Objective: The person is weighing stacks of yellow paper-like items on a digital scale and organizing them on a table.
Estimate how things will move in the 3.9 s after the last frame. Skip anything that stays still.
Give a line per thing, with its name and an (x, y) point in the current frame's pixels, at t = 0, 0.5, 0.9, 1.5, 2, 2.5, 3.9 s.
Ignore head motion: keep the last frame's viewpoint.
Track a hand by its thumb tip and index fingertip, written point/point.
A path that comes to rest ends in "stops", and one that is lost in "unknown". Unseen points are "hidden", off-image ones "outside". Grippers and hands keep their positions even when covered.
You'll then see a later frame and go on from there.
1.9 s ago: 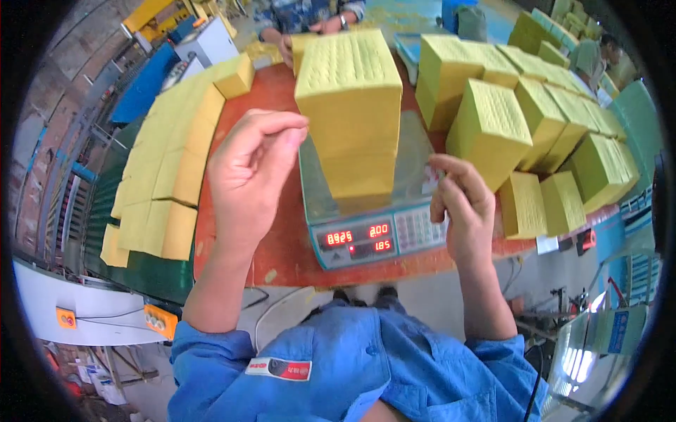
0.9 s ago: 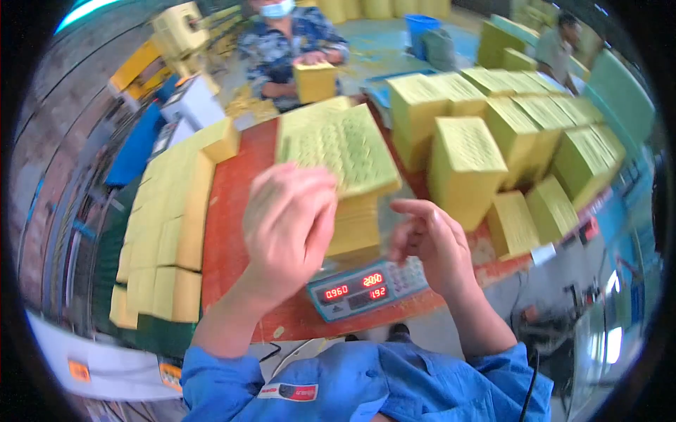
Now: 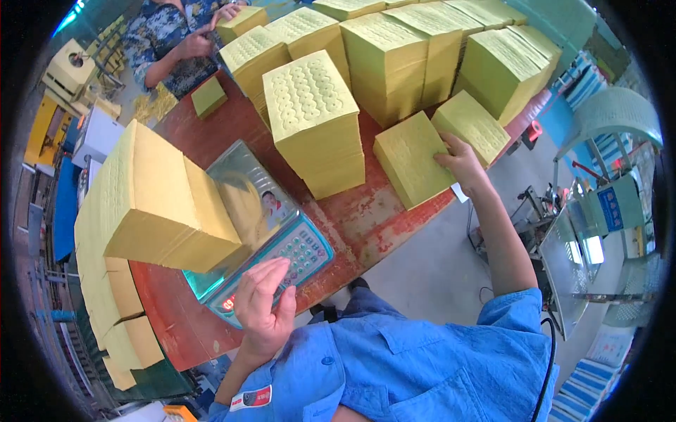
tall yellow paper stack: (167, 208) (167, 208) (167, 208) (170, 205) (180, 237) (279, 256) (172, 120)
left hand: (292, 287)/(286, 268) (194, 330)/(190, 311) (152, 342)/(146, 327) (112, 200)/(133, 187) (125, 225)/(151, 214) (195, 296)/(231, 255) (128, 138)/(144, 126)
right hand: (436, 158)/(434, 137) (448, 146)/(449, 124) (343, 198)/(334, 186) (199, 165)/(196, 167) (260, 238)/(260, 228) (298, 267)/(284, 258) (214, 98)/(215, 109)

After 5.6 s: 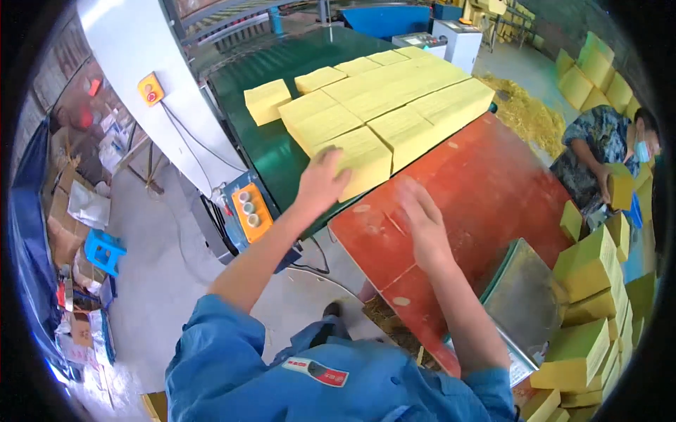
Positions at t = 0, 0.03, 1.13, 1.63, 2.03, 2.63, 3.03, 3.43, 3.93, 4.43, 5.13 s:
yellow paper block: (356, 164) (356, 163) (370, 237) (388, 281) (547, 303) (548, 297) (543, 299) (549, 292) (544, 302) stops
yellow paper block: (404, 136) (404, 136) (404, 136) (404, 136) (404, 136) (404, 136) (404, 136) (404, 136) (404, 136) (404, 144) (428, 260)
left hand: (352, 174)/(344, 152) (344, 166)/(336, 145) (360, 225)/(372, 209) (369, 259)/(386, 241) (533, 284)/(541, 287) (523, 272)/(520, 264) (547, 274)/(558, 252) (535, 316)/(551, 282) (456, 175)/(453, 136) (405, 133)/(391, 126) (440, 251)/(445, 227)
right hand: (415, 196)/(410, 182) (400, 185)/(399, 172) (390, 293)/(382, 293) (368, 323)/(378, 301) (553, 342)/(575, 323) (561, 315)/(565, 306) (552, 320)/(561, 308) (550, 319)/(558, 303) (479, 202)/(483, 172) (448, 137)/(439, 146) (460, 236)/(462, 233)

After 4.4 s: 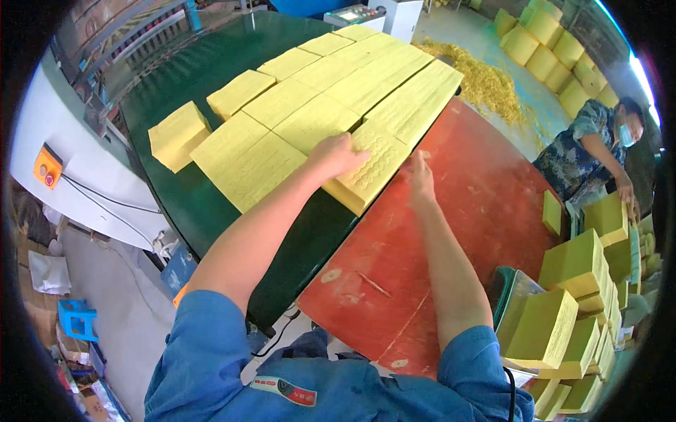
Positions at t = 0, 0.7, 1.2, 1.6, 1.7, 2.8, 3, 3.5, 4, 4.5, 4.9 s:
yellow paper block: (539, 329) (539, 329) (539, 329) (539, 329) (539, 329) (539, 329) (539, 329) (527, 342) (534, 350) stops
yellow paper block: (367, 169) (423, 321) (388, 345) (389, 357) (398, 361) (577, 309) (574, 309) (572, 302) (564, 299) stops
left hand: (367, 156)/(344, 144) (437, 313)/(438, 281) (361, 359)/(361, 343) (358, 371)/(364, 350) (371, 378)/(372, 352) (595, 317)/(577, 299) (592, 316)/(572, 300) (568, 312)/(565, 295) (541, 332)/(535, 302) (517, 365)/(514, 340) (516, 363)/(513, 345)
right hand: (420, 149)/(406, 156) (458, 292)/(456, 280) (408, 366)/(424, 349) (413, 378)/(421, 358) (421, 384)/(428, 362) (583, 309)/(573, 306) (580, 313)/(570, 307) (573, 324)/(568, 305) (562, 365)/(559, 344) (538, 395)/(535, 379) (532, 395)/(529, 380)

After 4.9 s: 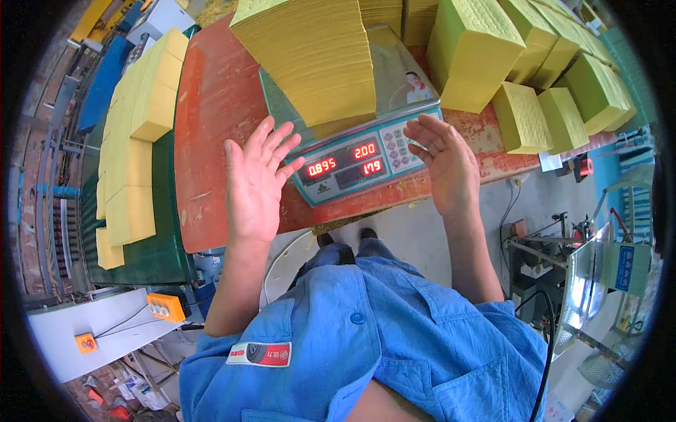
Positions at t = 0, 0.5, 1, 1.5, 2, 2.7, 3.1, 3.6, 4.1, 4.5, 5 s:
yellow paper block: (333, 91) (333, 91) (318, 99) (367, 141) (406, 152) (297, 30) (328, 38) (322, 23) stops
yellow paper block: (306, 30) (306, 30) (286, 30) (363, 54) (414, 57) outside outside outside stops
yellow paper block: (152, 116) (152, 116) (152, 116) (152, 116) (152, 116) (152, 116) (152, 116) (152, 116) (152, 116) (167, 110) (175, 107)
left hand: (223, 142)/(274, 120) (196, 98)/(247, 82) (264, 58)/(281, 56) (317, 75)/(341, 71) (362, 11)/(393, 34) (219, 0)/outside outside (243, 11)/(253, 12) (138, 124)/(133, 124) (151, 107)/(149, 113) (162, 103)/(171, 103)
right hand: (452, 128)/(422, 117) (445, 120)/(418, 111) (353, 61)/(348, 53) (423, 118)/(421, 111) (445, 126)/(431, 118) outside/(304, 6) (353, 3)/(354, 16) (274, 31)/(269, 37) (143, 109)/(141, 95) (153, 90)/(157, 86) (179, 87)/(184, 92)

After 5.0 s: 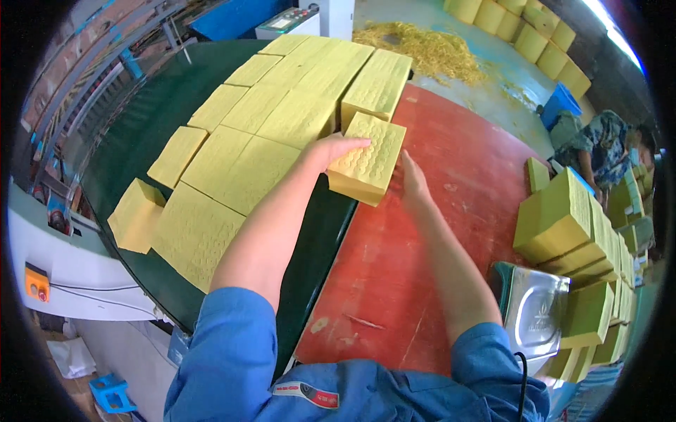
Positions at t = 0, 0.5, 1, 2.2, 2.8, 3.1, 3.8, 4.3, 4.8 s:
yellow paper block: (367, 157) (404, 321) (386, 375) (548, 349) (544, 308) (543, 324) (548, 322) stops
yellow paper block: (371, 99) (371, 99) (371, 99) (371, 99) (371, 99) (371, 99) (378, 108) (405, 148) (426, 354)
left hand: (369, 145)/(365, 147) (416, 323)/(427, 298) (378, 395)/(353, 366) (558, 358)/(580, 335) (518, 321)/(520, 313) (471, 301)/(468, 280) (381, 83)/(379, 95) (411, 132)/(404, 141) (436, 353)/(443, 322)
right hand: (402, 152)/(390, 154) (464, 318)/(476, 294) (417, 381)/(423, 360) (511, 374)/(514, 356) (574, 309)/(574, 292) (564, 328)/(574, 304) (425, 132)/(425, 127) (432, 171)/(422, 168) (487, 321)/(490, 302)

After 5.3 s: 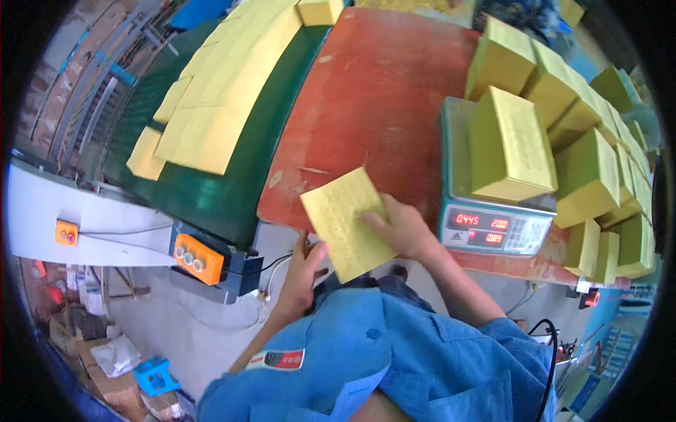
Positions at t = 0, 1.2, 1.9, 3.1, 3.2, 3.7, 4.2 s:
yellow paper block: (510, 146) (510, 146) (510, 146) (491, 166) (489, 163) (497, 163) (497, 163)
yellow paper block: (350, 224) (489, 133) (532, 113) (524, 104) (521, 101) (538, 121) (538, 121)
left hand: (322, 244)/(312, 233) (432, 164)/(441, 98) (535, 74)/(512, 84) (486, 93)/(493, 97) (491, 86)/(496, 90) (453, 135)/(466, 122) (442, 175)/(468, 166)
right hand: (364, 214)/(374, 197) (531, 172)/(515, 145) (553, 131)/(536, 120) (552, 127)/(520, 120) (549, 121)/(521, 114) (583, 219)/(565, 184) (572, 284)/(558, 247)

